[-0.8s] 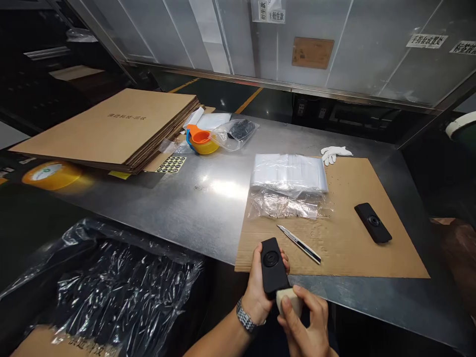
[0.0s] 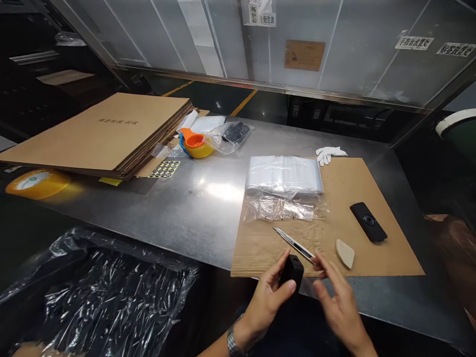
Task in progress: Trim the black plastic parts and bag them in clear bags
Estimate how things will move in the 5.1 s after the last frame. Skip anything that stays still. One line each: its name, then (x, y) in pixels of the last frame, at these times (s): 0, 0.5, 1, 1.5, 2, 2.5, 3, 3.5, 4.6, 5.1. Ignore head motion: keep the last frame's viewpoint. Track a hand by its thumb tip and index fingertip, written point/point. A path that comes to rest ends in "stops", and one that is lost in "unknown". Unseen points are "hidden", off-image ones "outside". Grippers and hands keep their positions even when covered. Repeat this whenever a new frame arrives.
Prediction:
black plastic shell: (291, 279) (301, 298) (300, 295) (268, 278) (257, 264) (261, 265) (261, 264) (256, 266) (254, 267) (249, 269)
silver utility knife: (296, 247) (296, 247) (296, 247) (293, 243) (299, 290) (284, 325) (284, 325) (282, 326) (283, 327) (290, 320)
left hand: (294, 283)/(289, 251) (296, 302)/(296, 268) (293, 289)/(297, 271) (261, 257)/(283, 270) (244, 247)/(269, 252) (244, 248)/(272, 252) (244, 250)/(272, 253) (239, 256)/(264, 253) (235, 260)/(262, 255) (228, 267)/(257, 253)
right hand: (313, 280)/(315, 252) (313, 286)/(305, 265) (309, 280)/(304, 265) (297, 241)/(295, 233) (298, 291)/(295, 294) (279, 322)/(280, 353) (277, 323)/(280, 355) (275, 328)/outside (278, 330)/outside (288, 328)/(281, 335)

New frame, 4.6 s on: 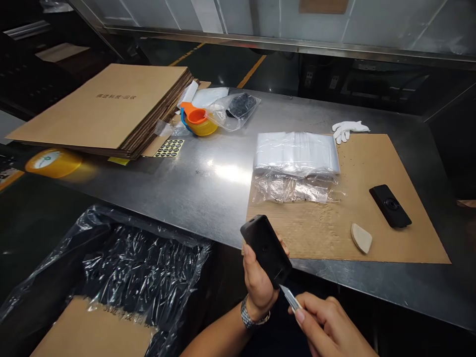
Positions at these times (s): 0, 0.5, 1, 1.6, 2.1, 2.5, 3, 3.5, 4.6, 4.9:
black plastic shell: (266, 250) (262, 252) (254, 256) (262, 251) (268, 253) (270, 257) (269, 260) (268, 258) (272, 256) (273, 256)
silver utility knife: (297, 308) (305, 303) (295, 306) (311, 308) (311, 293) (305, 310) (304, 308) (304, 315) (316, 299) (316, 297)
left hand: (247, 242)/(275, 238) (239, 250)/(269, 236) (229, 266)/(261, 240) (241, 248)/(267, 238) (248, 239)/(278, 239) (249, 246)/(278, 240) (250, 259)/(275, 244) (249, 257)/(277, 245) (255, 241)/(283, 241) (256, 245)/(283, 241)
right hand: (292, 312)/(296, 337) (303, 311)/(295, 316) (306, 309)/(293, 290) (314, 308)/(300, 282) (321, 303)/(304, 282) (306, 312)/(311, 334) (304, 311)/(308, 331) (298, 315)/(300, 338) (322, 307)/(309, 283) (319, 306)/(310, 282)

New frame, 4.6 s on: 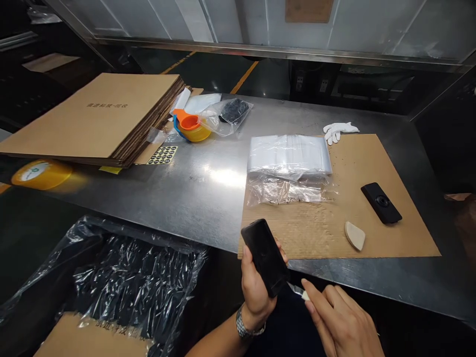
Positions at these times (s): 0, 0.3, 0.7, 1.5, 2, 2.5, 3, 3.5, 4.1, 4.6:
black plastic shell: (265, 257) (266, 257) (268, 256) (272, 256) (281, 257) (281, 257) (291, 268) (299, 268) (304, 296) (296, 271)
silver utility knife: (306, 296) (306, 294) (308, 293) (306, 292) (326, 284) (313, 286) (331, 228) (337, 249) stops
left hand: (248, 243)/(276, 242) (248, 247)/(276, 242) (252, 240)/(280, 244) (259, 243)/(282, 245) (270, 233)/(293, 247) (269, 237)/(295, 250) (282, 240)/(306, 260) (294, 251)/(309, 263) (296, 261)/(320, 300) (286, 249)/(304, 265)
right hand: (315, 305)/(303, 282) (313, 303)/(304, 281) (316, 300)/(306, 279) (311, 295)/(308, 303) (315, 290)/(313, 297) (298, 289)/(305, 307) (331, 232)/(328, 230) (285, 307)/(286, 292) (314, 254)/(306, 257) (302, 278)/(298, 255)

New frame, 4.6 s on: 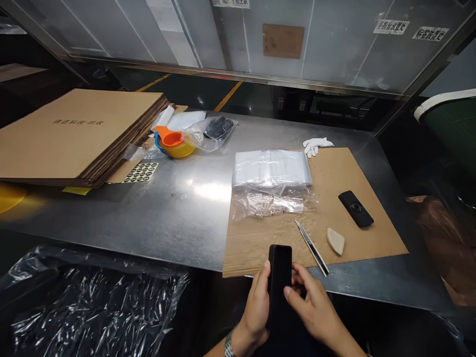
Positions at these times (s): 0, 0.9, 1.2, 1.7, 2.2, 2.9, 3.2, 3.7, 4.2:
black plastic shell: (280, 283) (278, 270) (283, 240) (280, 244) stops
clear plastic bag: hidden hidden (270, 206) (267, 205) (267, 207) (288, 250) (282, 249) (280, 247) (260, 239)
left hand: (270, 261)/(289, 275) (269, 248)/(291, 261) (281, 229)/(281, 221) (274, 224)/(276, 214) (291, 205)/(289, 199) (281, 236)/(286, 227) (270, 236)/(272, 223) (273, 239)/(273, 245) (251, 227)/(257, 221)
right hand: (287, 289)/(283, 266) (297, 277)/(291, 246) (291, 210)/(288, 210) (287, 206)/(290, 207) (292, 200)/(293, 204) (303, 221)/(297, 223) (299, 234)/(302, 242) (287, 242)/(294, 248) (282, 250)/(288, 258)

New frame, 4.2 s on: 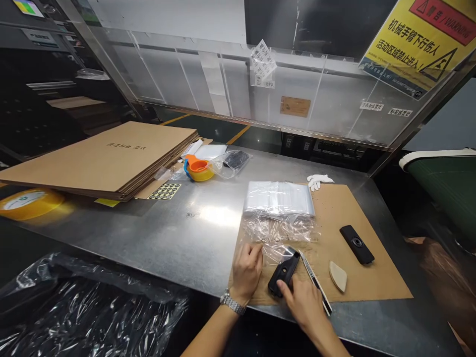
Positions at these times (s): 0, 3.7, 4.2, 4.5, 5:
black plastic shell: hidden outside outside (445, 204) (288, 290)

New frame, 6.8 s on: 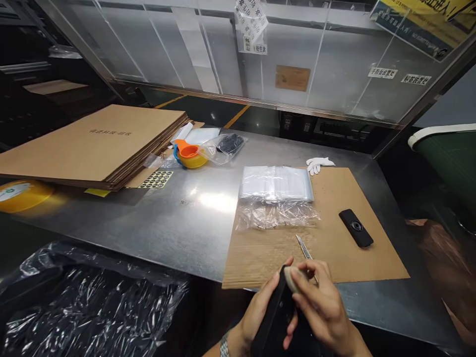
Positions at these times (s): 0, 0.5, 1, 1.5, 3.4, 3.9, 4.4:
beige sanding block: (292, 280) (279, 313) (283, 325) (339, 257) (331, 253) stops
silver utility knife: (308, 258) (308, 258) (308, 258) (308, 258) hidden hidden (276, 336)
black plastic shell: (276, 308) (275, 299) (273, 287) (269, 282) (262, 274) (258, 275) (255, 276)
left hand: (278, 270)/(289, 259) (278, 261)/(292, 267) (266, 262)/(279, 274) (269, 261)/(272, 264) (247, 252)/(259, 239) (242, 256)/(249, 240) (237, 259)/(244, 240)
right hand: (302, 297)/(290, 272) (283, 333)/(270, 310) (289, 335)/(278, 330) (336, 256)/(340, 245) unknown

